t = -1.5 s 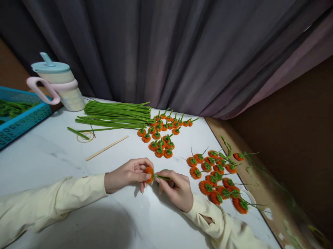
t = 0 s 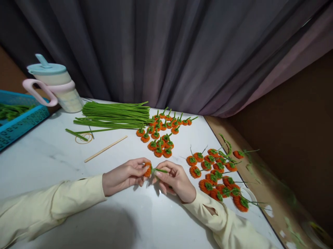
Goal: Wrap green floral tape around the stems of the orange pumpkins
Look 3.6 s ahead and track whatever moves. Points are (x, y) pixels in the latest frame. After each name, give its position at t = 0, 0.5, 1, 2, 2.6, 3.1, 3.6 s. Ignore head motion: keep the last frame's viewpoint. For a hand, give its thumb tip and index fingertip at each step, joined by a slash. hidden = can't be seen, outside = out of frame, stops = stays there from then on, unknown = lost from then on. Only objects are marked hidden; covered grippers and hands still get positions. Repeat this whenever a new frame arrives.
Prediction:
orange pumpkin with green stem: (149, 170) (149, 172) (148, 175) (148, 179) (148, 173) stops
left hand: (152, 169)/(151, 168) (153, 174)/(151, 170) (152, 180)/(150, 172) (150, 178)/(152, 181) (152, 171)/(151, 171) (150, 176)/(150, 169) (150, 177)/(151, 170)
right hand: (156, 173)/(157, 172) (154, 175)/(156, 173) (158, 182)/(154, 178) (159, 188)/(151, 180) (153, 177)/(158, 173) (153, 176)/(155, 175) (154, 175)/(155, 172)

